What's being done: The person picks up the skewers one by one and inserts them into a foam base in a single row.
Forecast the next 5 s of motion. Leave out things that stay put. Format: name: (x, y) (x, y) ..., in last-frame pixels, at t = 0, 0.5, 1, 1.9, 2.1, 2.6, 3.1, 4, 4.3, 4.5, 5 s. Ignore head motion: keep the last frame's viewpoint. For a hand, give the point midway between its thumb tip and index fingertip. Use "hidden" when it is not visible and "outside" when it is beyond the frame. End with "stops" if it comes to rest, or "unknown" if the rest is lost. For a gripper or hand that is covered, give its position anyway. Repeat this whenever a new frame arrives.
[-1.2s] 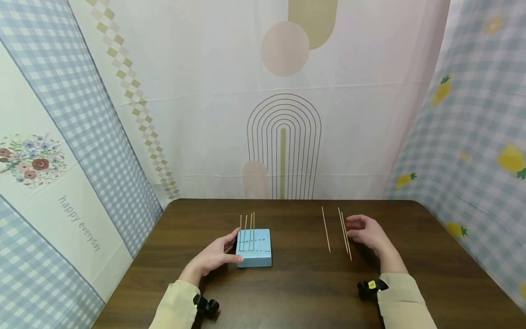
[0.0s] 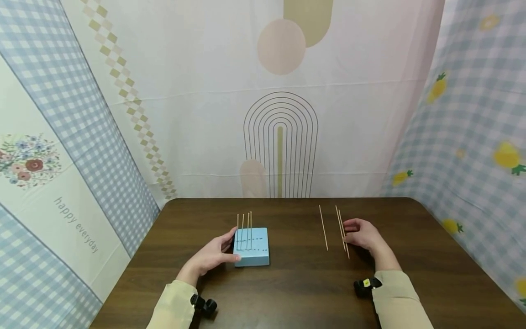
wooden skewer: (344, 234) (345, 234) (344, 234) (348, 232) (347, 228) (339, 222) (328, 216) (298, 220) (288, 221) (280, 219) (266, 219)
right hand: (346, 231) (347, 232) (347, 231) (351, 229) (350, 224) (341, 214) (328, 211) (297, 222) (288, 222) (280, 218) (265, 219)

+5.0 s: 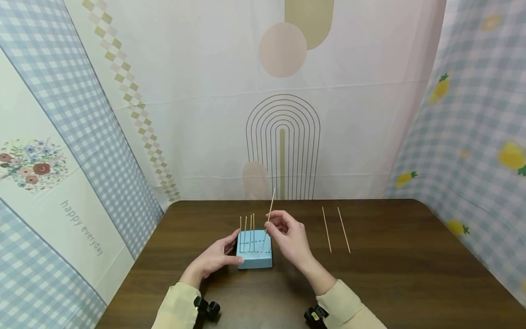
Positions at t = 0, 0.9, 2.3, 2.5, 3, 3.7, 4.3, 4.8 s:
wooden skewer: (269, 220) (265, 226) (261, 231) stops
right hand: (267, 221) (264, 227) (260, 236) stops

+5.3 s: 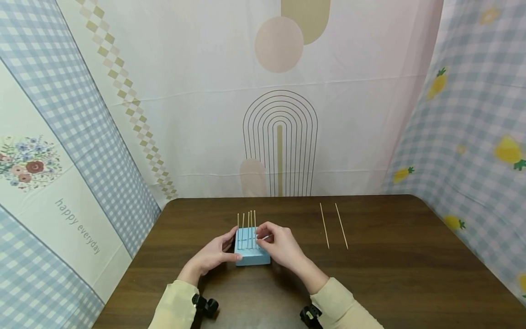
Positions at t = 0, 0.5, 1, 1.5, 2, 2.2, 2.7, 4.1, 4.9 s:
wooden skewer: (342, 226) (342, 226) (342, 226) (342, 226) (342, 226) (342, 226) (342, 226) (340, 225) (334, 215)
right hand: (258, 237) (263, 238) (267, 238) (276, 234) (311, 214) (328, 212) (344, 220) (346, 226) (336, 213)

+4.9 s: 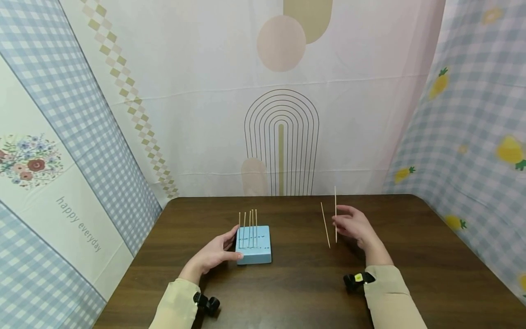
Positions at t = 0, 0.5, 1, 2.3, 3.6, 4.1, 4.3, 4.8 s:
wooden skewer: (335, 215) (310, 210) (292, 216) (272, 209) (263, 219) (262, 221) stops
right hand: (337, 212) (312, 211) (293, 217) (272, 211) (264, 218) (264, 221) (263, 223) (263, 226)

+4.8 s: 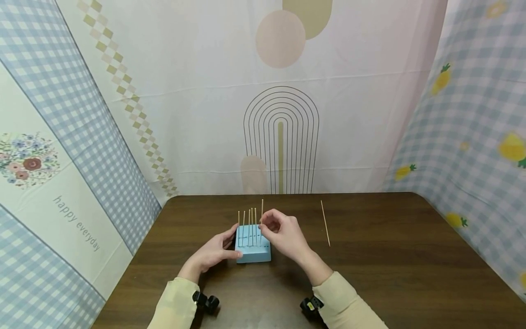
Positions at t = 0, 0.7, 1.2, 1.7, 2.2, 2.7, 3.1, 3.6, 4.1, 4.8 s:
right hand: (263, 225) (261, 229) (262, 232) (263, 232) (262, 232) (261, 231) (259, 230) (263, 226) (297, 208) (327, 221)

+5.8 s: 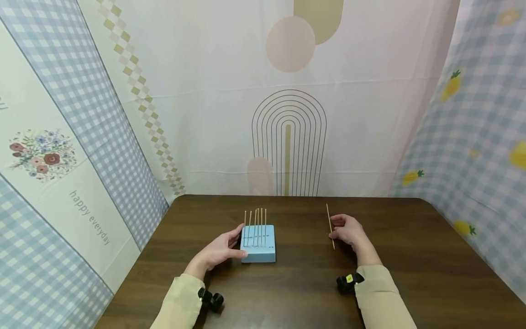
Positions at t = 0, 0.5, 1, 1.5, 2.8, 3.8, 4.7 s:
wooden skewer: (330, 227) (327, 227) (327, 227) (329, 225) (322, 224) (310, 211) (286, 213)
right hand: (332, 228) (332, 228) (332, 229) (332, 225) (320, 220) (306, 208) (286, 210)

